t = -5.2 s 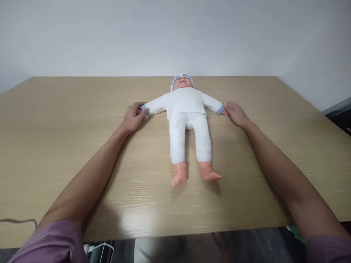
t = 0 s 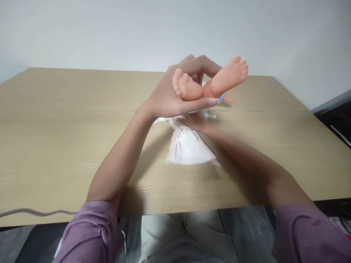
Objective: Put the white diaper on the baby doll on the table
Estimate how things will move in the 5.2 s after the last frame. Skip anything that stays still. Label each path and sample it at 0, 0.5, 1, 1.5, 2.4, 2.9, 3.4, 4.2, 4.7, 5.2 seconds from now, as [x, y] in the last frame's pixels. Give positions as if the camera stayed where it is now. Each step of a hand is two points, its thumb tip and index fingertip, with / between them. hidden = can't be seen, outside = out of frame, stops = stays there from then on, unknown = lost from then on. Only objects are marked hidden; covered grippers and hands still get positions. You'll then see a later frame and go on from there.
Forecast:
baby doll in white outfit: [193, 89] [184, 99] [188, 105] [186, 106] [187, 106] [188, 104] [188, 104] [191, 113] [196, 121] [196, 121]
white diaper: [193, 162] [186, 139] [187, 140] [187, 140] [187, 140] [187, 140] [189, 119] [188, 129] [189, 137] [189, 138]
left hand: [222, 103]/[219, 83] [218, 124]/[218, 103] [174, 154]/[181, 140] [160, 151]/[176, 144] [162, 150]/[176, 148] [176, 152]/[178, 146] [175, 106]/[176, 108] [177, 109]/[174, 111] [211, 121]/[207, 118] [210, 129]/[205, 119]

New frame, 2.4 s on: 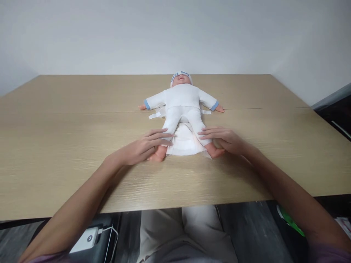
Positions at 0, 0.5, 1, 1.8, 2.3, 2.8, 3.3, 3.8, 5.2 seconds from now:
baby doll in white outfit: [183, 105] [184, 103] [184, 103] [187, 111] [190, 117] stops
white diaper: [184, 138] [184, 138] [185, 117] [185, 127] [186, 136] [187, 136] [186, 138] [184, 129] [182, 134]
left hand: [159, 148]/[173, 145] [173, 150]/[175, 144] [170, 105]/[172, 108] [173, 109]/[171, 111] [206, 119]/[203, 117] [206, 127]/[202, 117] [203, 127]/[201, 113] [169, 118]/[167, 112] [174, 113]/[168, 118]
right hand: [212, 139]/[200, 139] [200, 148]/[192, 141] [201, 105]/[199, 110] [201, 112]/[202, 114] [212, 129]/[218, 129] [214, 124]/[218, 129] [198, 117]/[198, 117] [204, 131]/[195, 117] [180, 112]/[174, 102]

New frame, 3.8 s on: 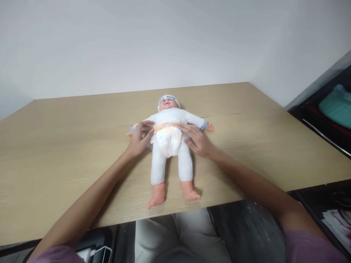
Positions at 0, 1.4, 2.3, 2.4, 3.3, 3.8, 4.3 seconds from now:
left hand: [155, 130]/[153, 125] [159, 126]/[155, 130] [172, 156]/[162, 157] [172, 156]/[162, 159] [168, 156]/[167, 157] [166, 153]/[157, 148] [167, 151]/[165, 153]
right hand: [185, 140]/[177, 128] [165, 125]/[158, 116] [179, 154]/[180, 152] [178, 155]/[179, 153] [179, 161]/[178, 156] [182, 150]/[188, 145] [180, 152]/[184, 154]

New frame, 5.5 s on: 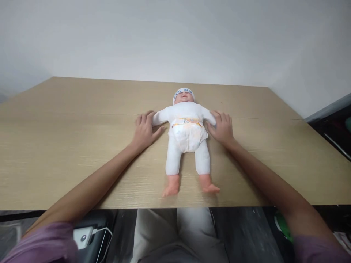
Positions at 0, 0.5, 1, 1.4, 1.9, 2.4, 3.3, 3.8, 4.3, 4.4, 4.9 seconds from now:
baby doll in white outfit: [186, 122] [184, 121] [230, 259] outside outside outside outside outside outside outside outside
white diaper: [188, 136] [188, 136] outside outside outside outside outside outside [198, 206] [197, 200] [194, 196]
left hand: [164, 127]/[157, 115] [164, 118]/[158, 113] outside/[159, 237] outside outside outside outside outside outside outside outside
right hand: [208, 124]/[210, 114] [203, 117]/[205, 113] [230, 186]/[225, 176] [214, 260]/[205, 242] outside [217, 240]/[215, 237] outside outside [216, 242]/[220, 236] [214, 236]/[219, 225] [197, 230]/[201, 207]

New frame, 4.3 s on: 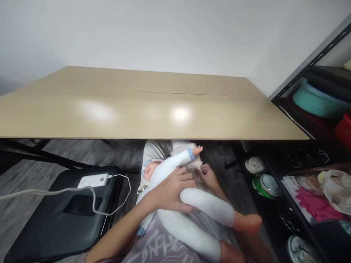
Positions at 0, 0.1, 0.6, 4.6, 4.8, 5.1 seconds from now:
left hand: [196, 211]/[194, 193] [198, 215]/[195, 196] [199, 216]/[194, 198] [203, 214]/[197, 195] stops
right hand: [196, 166]/[201, 169] [195, 164]/[200, 164] [185, 166]/[188, 152] unknown

